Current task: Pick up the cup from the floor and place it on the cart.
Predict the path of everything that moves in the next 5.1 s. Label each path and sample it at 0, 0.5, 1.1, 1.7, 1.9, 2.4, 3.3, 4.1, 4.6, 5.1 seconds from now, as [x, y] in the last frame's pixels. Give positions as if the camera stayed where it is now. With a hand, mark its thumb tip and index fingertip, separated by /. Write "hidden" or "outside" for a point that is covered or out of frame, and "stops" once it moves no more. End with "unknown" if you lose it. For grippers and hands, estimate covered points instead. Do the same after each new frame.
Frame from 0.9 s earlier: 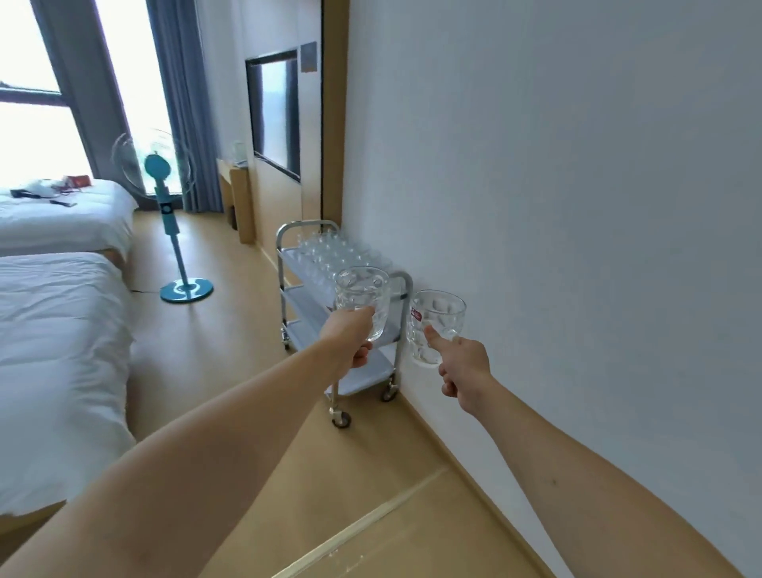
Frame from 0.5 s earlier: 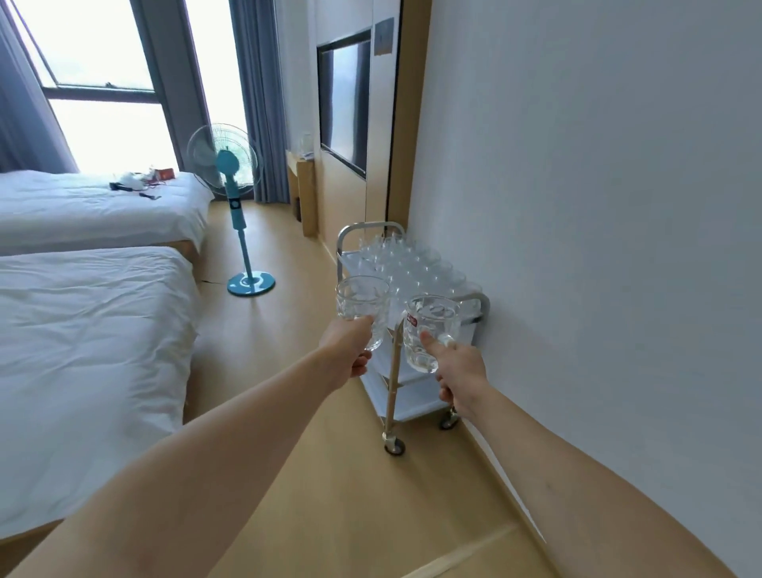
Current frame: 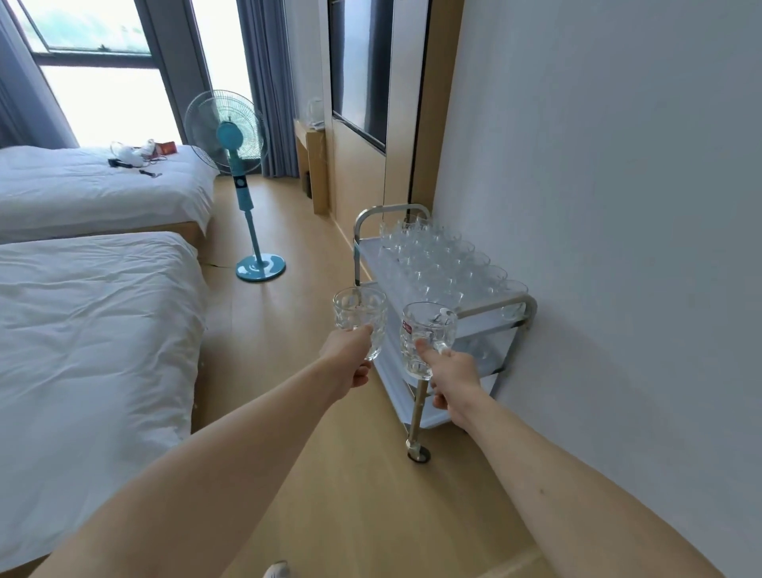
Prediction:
clear glass mug: [360, 317] [357, 278] [379, 270] [401, 269] [402, 267] [401, 264] [397, 257] [364, 227] [365, 226] [372, 231]
clear glass mug with red sticker: [427, 335] [401, 301] [418, 300] [435, 303] [437, 303] [443, 302] stops
left hand: [368, 325]/[366, 340] [357, 284]/[357, 299] [375, 276]/[375, 288] [397, 276]/[389, 285] [398, 275]/[391, 283] [395, 272]/[386, 278] [391, 263]/[383, 272] [360, 231]/[360, 243] [365, 232]/[366, 242] [372, 238]/[374, 246]
right hand: [416, 337]/[425, 357] [385, 296]/[393, 316] [403, 290]/[412, 308] [424, 296]/[428, 313] [427, 300]/[421, 310] [432, 307]/[428, 312] [421, 296]/[443, 307] [389, 244]/[400, 241] [395, 238]/[401, 235] [394, 240]/[399, 237]

